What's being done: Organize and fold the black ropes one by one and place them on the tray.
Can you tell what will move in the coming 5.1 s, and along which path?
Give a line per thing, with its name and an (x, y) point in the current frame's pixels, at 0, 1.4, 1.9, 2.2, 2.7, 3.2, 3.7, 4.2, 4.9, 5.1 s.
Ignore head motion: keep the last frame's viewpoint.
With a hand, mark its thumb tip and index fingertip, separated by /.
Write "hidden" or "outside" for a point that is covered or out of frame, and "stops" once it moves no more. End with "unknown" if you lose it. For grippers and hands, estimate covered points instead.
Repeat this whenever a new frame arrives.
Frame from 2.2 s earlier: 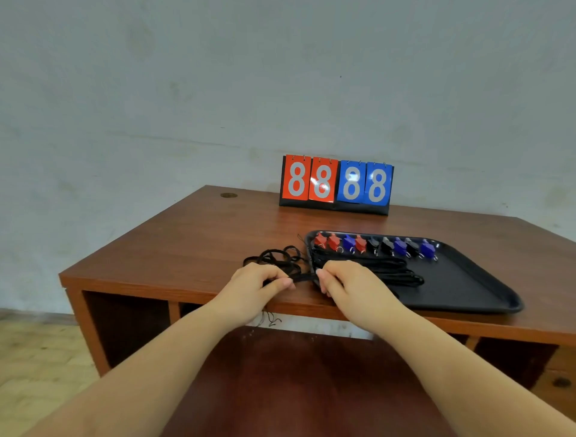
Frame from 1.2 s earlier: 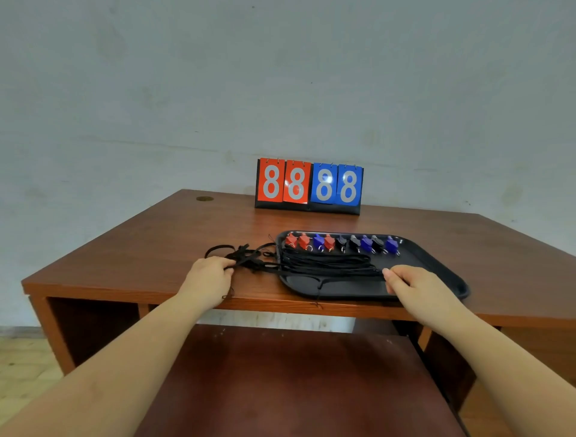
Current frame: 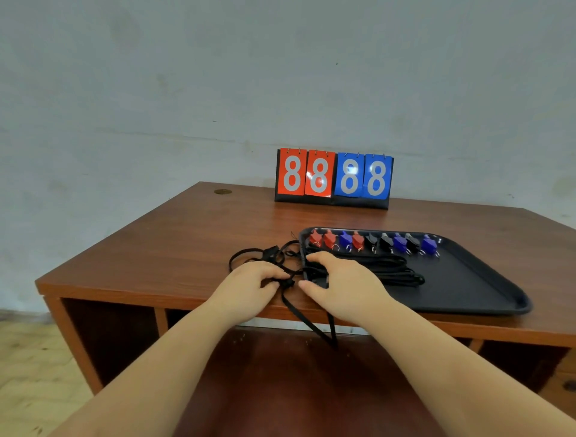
black rope: (306, 320) (353, 298) (426, 304) (420, 316) (374, 368) (398, 382) (376, 382) (347, 410) (380, 423) (382, 425)
left hand: (277, 277)/(292, 267) (247, 246)/(260, 254) (255, 255)/(258, 251) (260, 258)/(261, 227) (367, 413)/(378, 354) outside (353, 401)/(356, 365) (361, 399)/(371, 391) (376, 411)/(352, 346) (379, 403)/(389, 392)
right hand: (295, 276)/(304, 248) (361, 263)/(382, 287) (431, 276)/(458, 308) (423, 274)/(449, 310) (385, 338)/(395, 387) (419, 356)/(419, 391) (414, 383)/(394, 351) (368, 406)/(364, 431) (373, 395)/(370, 398) (368, 401)/(366, 403)

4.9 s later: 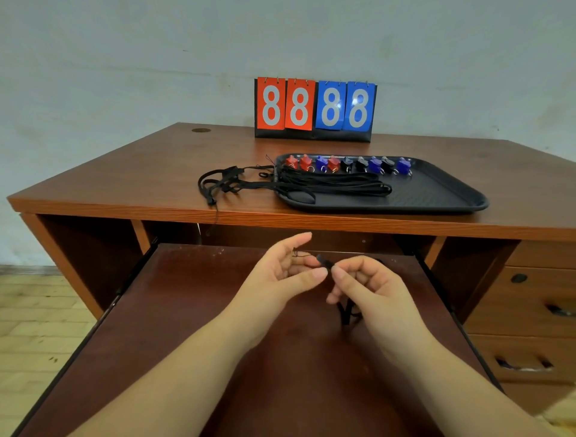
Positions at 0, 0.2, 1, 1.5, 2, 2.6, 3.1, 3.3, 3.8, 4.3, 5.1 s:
black rope: (342, 302) (344, 304) (323, 280) (333, 282) (321, 306) (328, 272) (367, 343) (358, 337) (357, 324) (357, 324) (310, 266)
left hand: (331, 277)/(316, 235) (336, 274)/(347, 270) (282, 249)/(291, 276) (272, 249)/(288, 263) (320, 274)/(320, 299) (303, 265)/(301, 296) (318, 271)/(333, 255) (318, 271)/(325, 266) (328, 279)/(336, 260) (328, 278)/(336, 270) (263, 241)/(266, 241)
right hand: (332, 271)/(329, 272) (328, 276)/(325, 276) (351, 261)/(356, 284) (366, 252)/(373, 281) (326, 275)/(332, 307) (378, 249)/(362, 257) (362, 250)/(359, 256) (353, 259)/(351, 260) (338, 272)/(332, 271) (336, 275)/(330, 276) (351, 272)/(340, 293)

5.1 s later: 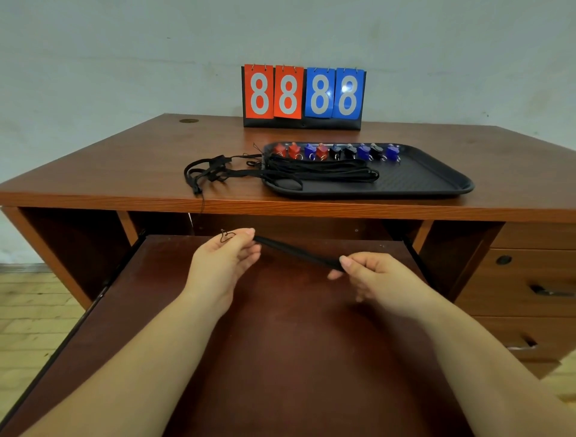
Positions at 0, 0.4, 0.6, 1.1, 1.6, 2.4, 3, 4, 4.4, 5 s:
black rope: (297, 252) (302, 246) (304, 243) (324, 167) (300, 165) (322, 179) (314, 178) stops
black rope: hidden hidden hidden hidden hidden (189, 154) (189, 154) (238, 172) (241, 168) (249, 158)
left hand: (251, 229)/(253, 228) (241, 226)/(243, 224) (243, 227)/(245, 225) (259, 152)/(261, 153) (245, 148)/(247, 153) (280, 166)/(276, 168) (249, 157)/(245, 144) (231, 172)/(236, 185) (228, 166)/(235, 184) (203, 167)/(209, 183)
right hand: (338, 257)/(328, 277) (362, 259)/(354, 253) (362, 261)/(360, 253) (382, 171)/(381, 167) (350, 167)/(349, 167) (368, 184)/(369, 181) (344, 167)/(350, 158) (323, 144)/(320, 143) (257, 163)/(261, 163) (295, 145)/(302, 171)

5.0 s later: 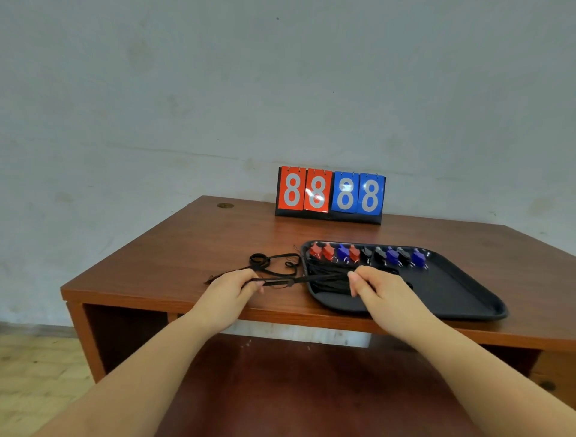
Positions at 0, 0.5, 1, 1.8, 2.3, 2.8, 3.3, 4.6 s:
black rope: (306, 279) (407, 330) (390, 389) (405, 426) outside outside outside (375, 423)
left hand: (258, 278)/(262, 292) (361, 385)/(369, 352) (372, 411)/(377, 408) (369, 399)/(379, 411) (347, 375)/(321, 349) (372, 396)/(380, 388) (361, 379)/(372, 382) (372, 390)/(374, 397)
right hand: (349, 272)/(354, 296) (417, 314)/(429, 356) (397, 367)/(405, 405) (395, 379)/(391, 366) (389, 388)/(389, 409) (384, 391)/(376, 392) (377, 391)/(370, 415) (376, 395)/(379, 427)

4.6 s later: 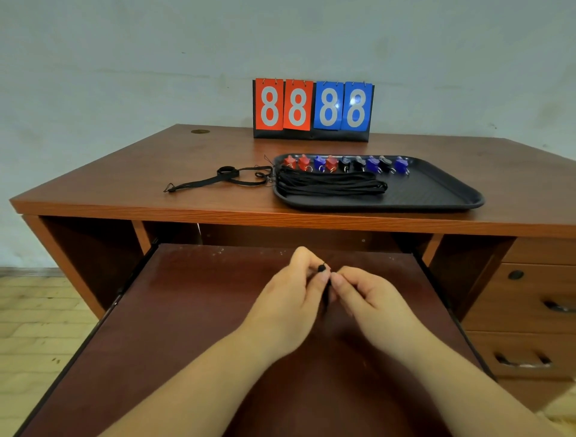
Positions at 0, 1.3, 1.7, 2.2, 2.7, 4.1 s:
black rope: (325, 293) (346, 327) (338, 324) (335, 325) (327, 313) (319, 255)
left hand: (327, 268)/(328, 274) (335, 282)/(342, 279) (331, 282)/(332, 268) (332, 281)/(337, 269) (307, 265)/(310, 256) (261, 248)/(263, 242)
right hand: (333, 275)/(334, 301) (372, 247)/(356, 251) (343, 276)/(337, 270) (336, 272)/(332, 274) (326, 282)/(315, 298) (378, 267)/(365, 258)

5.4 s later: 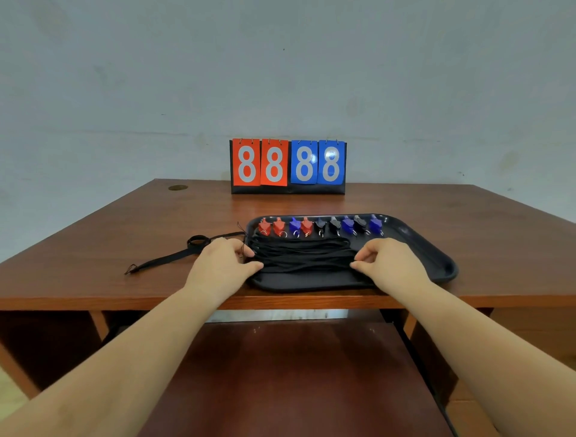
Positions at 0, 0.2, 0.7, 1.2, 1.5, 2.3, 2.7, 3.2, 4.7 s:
black rope: (196, 245) (196, 245) (196, 245) (179, 261) (184, 265) (287, 386) (292, 398) (291, 401) (294, 409)
left hand: (260, 260)/(252, 254) (250, 256)/(233, 241) (164, 260)/(159, 246) (153, 259)/(152, 265) (145, 265)/(148, 271) (279, 369)/(284, 364) (278, 364)/(284, 358) (287, 360)/(301, 365) (287, 366)/(285, 392)
right hand: (349, 261)/(354, 260) (347, 255)/(353, 247) (214, 255)/(216, 245) (170, 258)/(176, 257) (163, 273)/(167, 275) (300, 366)/(297, 376) (294, 377)/(293, 386) (295, 369)/(291, 379) (288, 374)/(290, 400)

